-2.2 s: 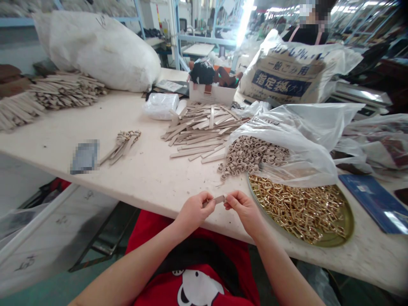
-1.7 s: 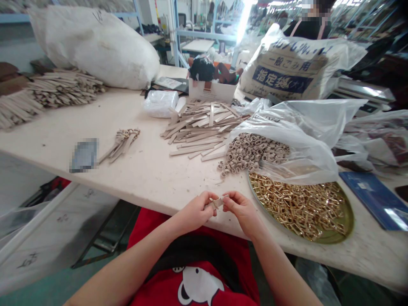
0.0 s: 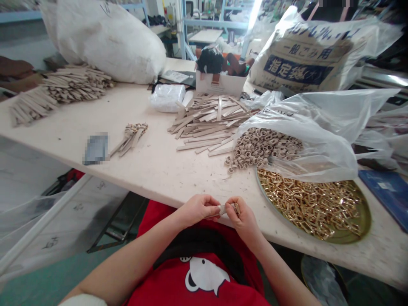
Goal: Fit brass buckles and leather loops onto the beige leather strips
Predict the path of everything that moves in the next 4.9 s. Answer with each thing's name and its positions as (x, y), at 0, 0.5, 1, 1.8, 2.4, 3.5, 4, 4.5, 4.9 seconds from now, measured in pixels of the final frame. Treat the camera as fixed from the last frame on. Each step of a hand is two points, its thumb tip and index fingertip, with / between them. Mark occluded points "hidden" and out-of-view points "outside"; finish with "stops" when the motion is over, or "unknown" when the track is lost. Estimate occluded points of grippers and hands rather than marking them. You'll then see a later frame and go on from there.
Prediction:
beige leather strip with brass buckle: (221, 210) (223, 208) (223, 194) (216, 182) (210, 183) stops
beige leather strip: (198, 145) (198, 145) (198, 145) (203, 148) (211, 220) (218, 199) (215, 200) (217, 202) (221, 199)
brass buckle: hidden hidden hidden hidden hidden hidden hidden (264, 176) (248, 182)
small beige leather loop: hidden hidden hidden hidden (256, 167) (228, 195) (226, 192) (227, 195) (229, 191)
left hand: (223, 210)/(221, 210) (226, 208)/(222, 208) (224, 196)/(220, 202) (205, 150)/(203, 147) (229, 199)/(232, 194) (226, 196)/(228, 191) (228, 196)/(227, 199) (230, 199)/(227, 202) (231, 194)/(231, 197)
right hand: (226, 206)/(227, 208) (227, 201)/(227, 204) (228, 189)/(224, 191) (237, 181)/(234, 178) (254, 167)/(258, 169) (235, 193)/(232, 195) (267, 180)/(267, 181) (268, 184)/(266, 187) (250, 184)/(251, 183)

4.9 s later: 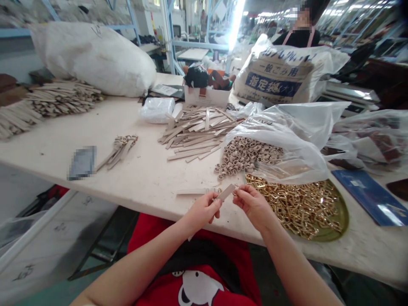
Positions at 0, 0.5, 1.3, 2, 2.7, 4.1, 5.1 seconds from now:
beige leather strip: (212, 207) (204, 205) (208, 208) (207, 213) (217, 211) (209, 196) (211, 208)
brass buckle: (236, 189) (220, 197) (213, 204) (212, 208) (216, 210) hidden (218, 208)
small beige leather loop: hidden hidden hidden hidden hidden (227, 189) (220, 212)
left hand: (221, 201)/(221, 205) (216, 199)/(214, 203) (215, 209)/(215, 211) (213, 209)/(211, 217) (226, 214)/(217, 218) (215, 193)/(215, 199) (217, 210)/(209, 208)
right hand: (238, 190)/(239, 189) (219, 201)/(219, 194) (219, 203)/(220, 207) (216, 210)/(217, 209) (223, 209)/(225, 213) (229, 184)/(230, 190) (221, 209)/(216, 210)

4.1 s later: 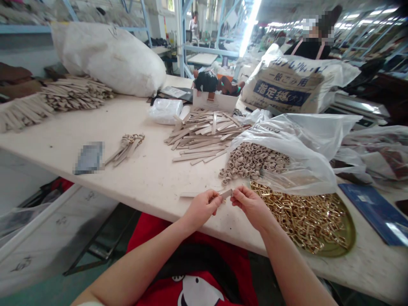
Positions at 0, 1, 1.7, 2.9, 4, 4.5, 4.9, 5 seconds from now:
beige leather strip: (214, 201) (217, 214) (219, 221) (218, 210) (197, 194) stops
beige leather strip: (193, 157) (193, 157) (193, 157) (193, 157) (210, 193) (213, 206) (206, 226) (201, 236)
brass buckle: hidden (223, 213) (236, 216) (225, 208) hidden (217, 192) stops
small beige leather loop: (232, 195) (225, 218) (222, 219) (222, 208) hidden hidden hidden hidden
left hand: (221, 199)/(219, 204) (222, 216)/(214, 213) (224, 228)/(223, 222) (221, 215)/(220, 217) (203, 198)/(201, 199) (217, 192)/(215, 186) (219, 203)/(222, 206) (219, 209)/(223, 208)
right hand: (235, 190)/(235, 196) (226, 215)/(221, 216) (225, 216)/(223, 214) (221, 210)/(214, 204) (229, 192)/(226, 189) (216, 222)/(218, 235) (240, 197)/(237, 194) (242, 193)/(238, 194)

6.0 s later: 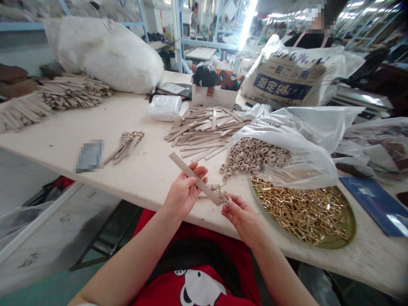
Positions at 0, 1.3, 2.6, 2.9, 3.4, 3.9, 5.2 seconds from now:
beige leather strip: (195, 178) (206, 229) (208, 201) (209, 211) (210, 215) (211, 214) (212, 200)
brass buckle: hidden hidden (226, 200) (233, 199) (219, 205) (217, 208) (217, 195)
small beige leather loop: (226, 200) (238, 207) hidden hidden hidden hidden hidden
left hand: (199, 179)/(195, 166) (220, 221)/(226, 224) (220, 195)/(218, 200) (217, 206)/(216, 215) (222, 208)/(223, 210) (221, 211)/(218, 215) (224, 198)/(223, 199)
right hand: (230, 201)/(227, 197) (236, 207)/(233, 203) (226, 204)/(223, 193) (235, 195)/(237, 189) (223, 204)/(223, 193) (226, 204)/(222, 211) (244, 176)/(242, 175)

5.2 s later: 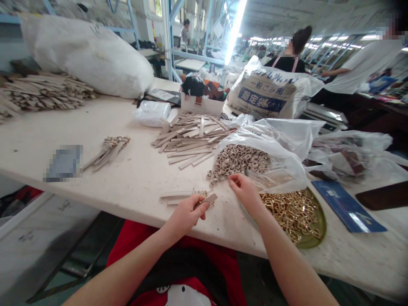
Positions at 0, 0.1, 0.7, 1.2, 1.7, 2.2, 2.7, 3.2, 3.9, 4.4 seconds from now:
beige leather strip: (196, 208) (197, 208) (195, 206) (194, 217) (196, 213) (197, 219) (199, 223) (201, 230) (203, 227) (203, 226)
brass buckle: (203, 203) (203, 202) hidden hidden (201, 212) (206, 220) (218, 216) (219, 226) (218, 222) (218, 222)
small beige leather loop: hidden (231, 175) (212, 199) (206, 213) (205, 213) (208, 224) (206, 222) (206, 228) (209, 225) (208, 224)
left hand: (209, 205)/(209, 207) (209, 202)/(208, 207) (208, 203)/(206, 212) (204, 214)/(202, 224) (200, 215)/(203, 206) (205, 220)/(200, 218) (205, 228)/(203, 224) (206, 229)/(204, 227) (211, 226)/(207, 226) (213, 227)/(208, 227)
right hand: (229, 183)/(227, 181) (232, 175)/(234, 173) (216, 199)/(214, 196) (209, 213)/(203, 208) (217, 205)/(207, 212) (209, 222)/(207, 222) (209, 216)/(211, 213) (211, 226)/(211, 226) (212, 220)/(212, 220) (210, 223)/(210, 222)

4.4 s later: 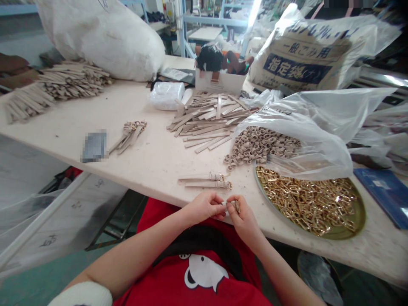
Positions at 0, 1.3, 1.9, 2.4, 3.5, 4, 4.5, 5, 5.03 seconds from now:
beige leather strip: (222, 207) (216, 194) (205, 178) stops
beige leather strip: (207, 144) (210, 144) (207, 158) (205, 225) (207, 177) (207, 178) (202, 197) (209, 224) (209, 224)
brass buckle: (237, 205) (226, 173) stops
small beige leather loop: hidden hidden hidden (249, 160) (234, 195) (237, 194) (240, 193) stops
left hand: (232, 209)/(225, 209) (197, 152)/(196, 153) (184, 151)/(178, 151) (220, 187)/(217, 187) (200, 165)/(194, 164) (200, 172)/(196, 169) (217, 196)/(225, 203) (225, 203)/(224, 202) (224, 203)/(224, 203)
right hand: (228, 205)/(227, 204) (226, 174)/(224, 172) (203, 177)/(205, 169) (250, 164)/(252, 163) (236, 196)/(232, 189) (237, 193)/(237, 192) (239, 197)/(237, 197) (241, 194)/(239, 187) (241, 194)/(239, 188)

